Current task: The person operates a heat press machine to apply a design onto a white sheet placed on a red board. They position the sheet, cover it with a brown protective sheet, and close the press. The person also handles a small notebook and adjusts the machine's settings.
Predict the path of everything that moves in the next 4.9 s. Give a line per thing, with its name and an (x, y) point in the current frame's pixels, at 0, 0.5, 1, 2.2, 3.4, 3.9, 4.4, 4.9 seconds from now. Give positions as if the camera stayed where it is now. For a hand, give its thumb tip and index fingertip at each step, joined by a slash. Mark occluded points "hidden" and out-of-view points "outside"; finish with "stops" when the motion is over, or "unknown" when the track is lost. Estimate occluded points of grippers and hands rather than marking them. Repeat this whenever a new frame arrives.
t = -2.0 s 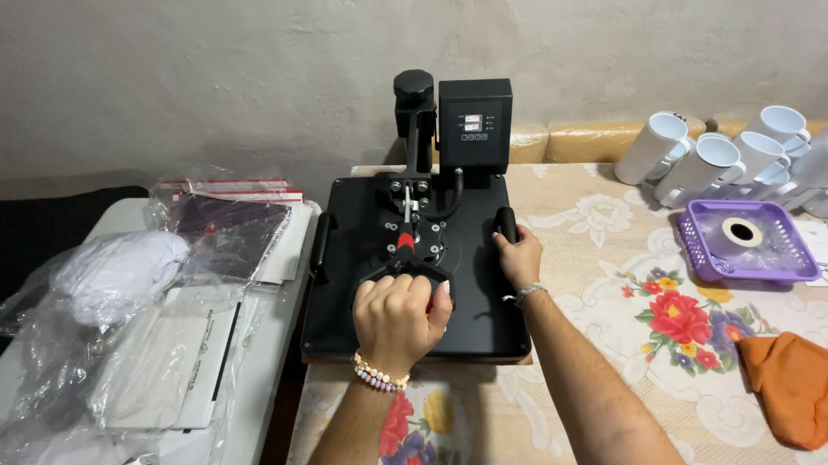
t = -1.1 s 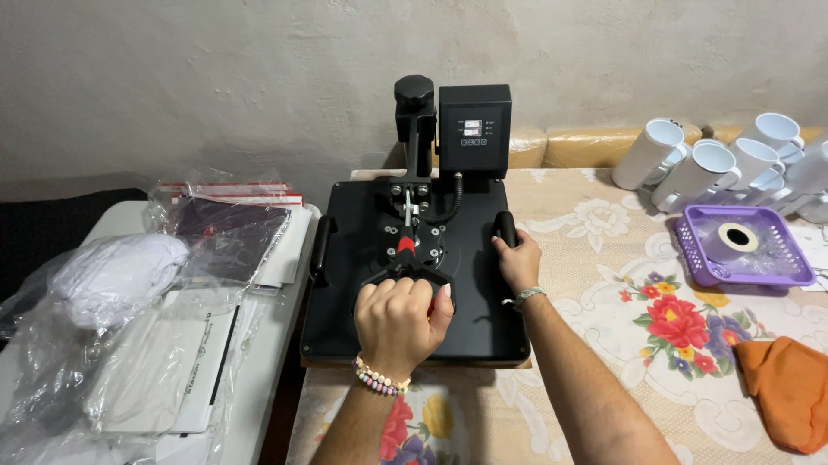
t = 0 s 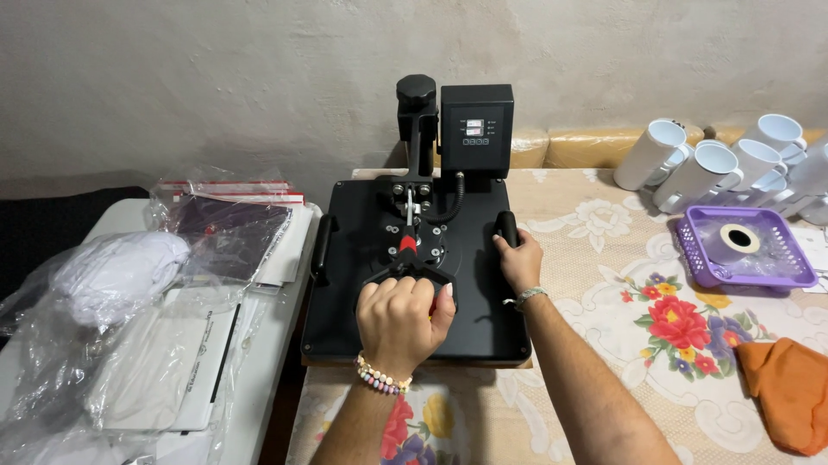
black swing-away heat press top with lever: (415, 262) (415, 263) (415, 262) (421, 264) (333, 290) (391, 258) (399, 259) (403, 257)
left hand: (449, 286)/(424, 313) (450, 290)/(425, 316) (447, 289)/(423, 314) (445, 292)/(429, 319) (390, 336)/(377, 260) (347, 240)/(328, 228) (335, 247)/(325, 226) (333, 247)/(322, 223)
right hand: (494, 235)/(507, 229) (505, 227)/(506, 233) (496, 236)/(502, 240) (494, 234)/(503, 234) (396, 295)/(394, 259) (381, 288)/(384, 264) (405, 292)/(386, 267) (412, 295)/(394, 260)

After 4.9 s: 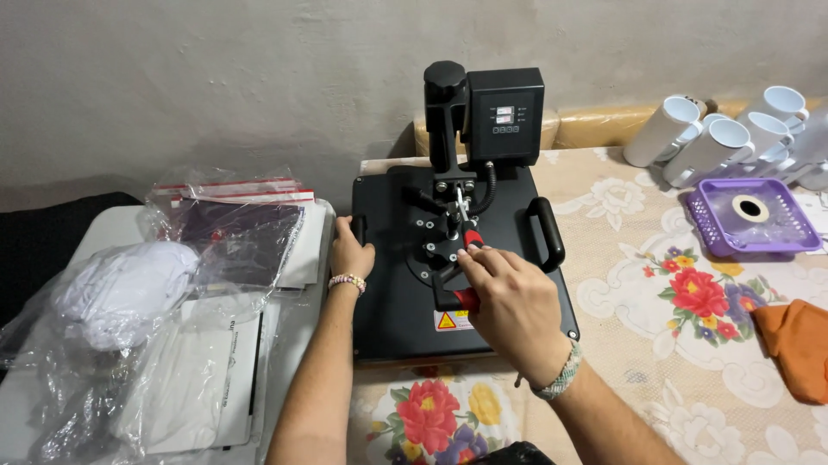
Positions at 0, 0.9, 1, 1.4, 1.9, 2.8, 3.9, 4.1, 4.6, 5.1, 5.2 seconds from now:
black swing-away heat press top with lever: (458, 252) (454, 247) (455, 248) (453, 246) (459, 245) (537, 213) (550, 169) stops
brown protective sheet: hidden hidden hidden hidden hidden (420, 298) (454, 281) (437, 284) (466, 281) (497, 396) (505, 449)
left hand: (364, 244)/(350, 220) (360, 246)/(347, 222) (361, 244)/(347, 220) (358, 241)/(347, 216) (362, 245)/(346, 220) (495, 243)/(481, 248) (375, 363)/(372, 353) (399, 401)/(368, 354) (333, 352)/(346, 338) (365, 427)/(364, 442) (376, 431)/(376, 441)
right hand: (480, 290)/(460, 257) (479, 231)/(473, 239) (479, 194)/(477, 201) (444, 61)/(434, 48) (442, 62)/(422, 41) (725, 341)/(723, 323) (569, 315)/(553, 295) (562, 304)/(545, 302) (597, 329)/(595, 330) (650, 445)/(641, 441) (646, 450)/(640, 449)

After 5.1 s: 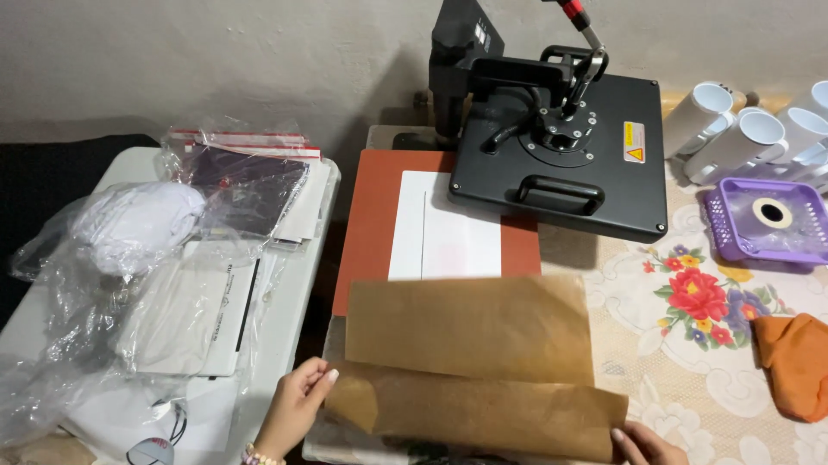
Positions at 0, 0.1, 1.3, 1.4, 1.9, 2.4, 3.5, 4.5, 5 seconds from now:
black swing-away heat press top with lever: (560, 145) (560, 145) (560, 145) (560, 145) hidden hidden (561, 138) (524, 141) (524, 141)
brown protective sheet: (468, 364) (469, 415) (395, 383) (395, 383) (395, 383) (395, 383) (395, 383) hidden hidden
pale pink rectangular paper piece: (446, 236) (446, 236) (337, 243) (325, 245) (247, 388) outside hidden hidden hidden
left hand: (334, 374)/(332, 387) (347, 380)/(346, 390) (317, 251)/(324, 262) (327, 248)/(332, 260) (240, 400)/(241, 400) outside (540, 249)/(542, 223) (551, 220)/(543, 200) (543, 225)/(541, 204)
right hand: (617, 434)/(608, 428) (612, 438)/(607, 437) (373, 234)/(377, 240) (367, 236)/(367, 244) (309, 311)/(315, 315) (319, 349)/(317, 351) (491, 97)/(471, 83) (482, 49)/(477, 36) (500, 78)/(489, 65)

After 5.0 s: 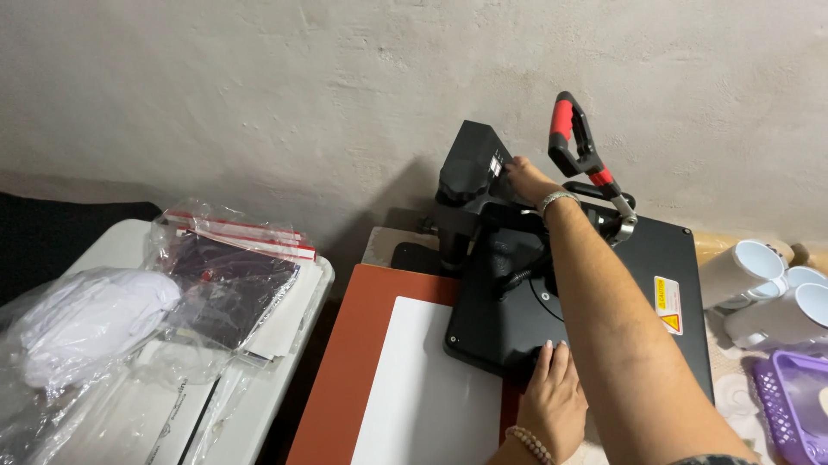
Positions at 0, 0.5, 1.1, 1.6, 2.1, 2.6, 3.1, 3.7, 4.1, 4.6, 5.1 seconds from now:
black swing-away heat press top with lever: (563, 293) (563, 293) (563, 293) (563, 293) (563, 293) (563, 293) (563, 293) (563, 293) (563, 293) (563, 293) (580, 300)
left hand: (580, 402)/(578, 368) (578, 401)/(574, 369) (578, 407)/(571, 376) (581, 408)/(571, 376) (582, 407)/(571, 375) (585, 409)/(574, 374) (584, 412)/(576, 370) (586, 409)/(576, 371) (584, 411)/(574, 372) (586, 412)/(575, 368) (581, 413)/(591, 356)
right hand: (533, 198)/(521, 182) (505, 174)/(515, 158) (517, 146)/(522, 157) (519, 142)/(522, 154) (519, 140)/(518, 153) (513, 144)/(506, 164) (514, 144)/(513, 159) (519, 143)/(522, 155) (518, 143)/(521, 156) (515, 141)/(523, 149) outside

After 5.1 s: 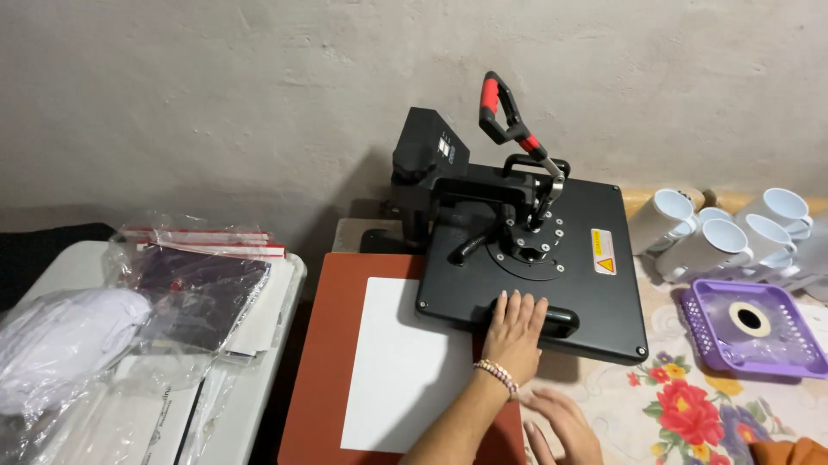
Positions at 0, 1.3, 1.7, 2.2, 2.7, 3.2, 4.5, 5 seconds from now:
small white square blank: hidden hidden hidden (790, 354) outside outside outside outside
right hand: (529, 422)/(526, 400) outside outside (792, 339)/(812, 342) outside outside outside outside

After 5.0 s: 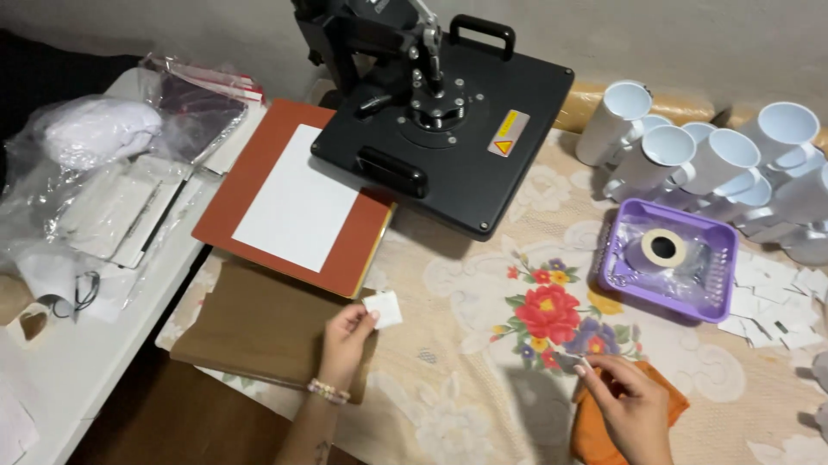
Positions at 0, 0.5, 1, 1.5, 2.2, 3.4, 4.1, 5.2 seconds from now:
brown protective sheet: (265, 325) (265, 325) (265, 325) (265, 325) (265, 325) (295, 349) (301, 262) (305, 224)
small white square blank: (383, 310) (298, 206) (309, 191) (301, 188) (301, 187) (301, 187) hidden hidden
small white square blank: (569, 363) (324, 243) (332, 196) (331, 198) (328, 196) (328, 196) hidden hidden
left hand: (377, 317)/(380, 313) (293, 207)/(293, 207) (298, 189)/(303, 192) (288, 187)/(294, 181) (261, 217)/(271, 203) (187, 351)/(186, 343) (225, 226)/(227, 218) (257, 166)/(255, 160)
right hand: (581, 371)/(581, 366) (327, 245)/(336, 241) (329, 196)/(346, 195) (332, 199)/(345, 193) (292, 224)/(296, 202) (382, 411)/(390, 402) (389, 283)/(402, 278) (357, 303)/(357, 306)

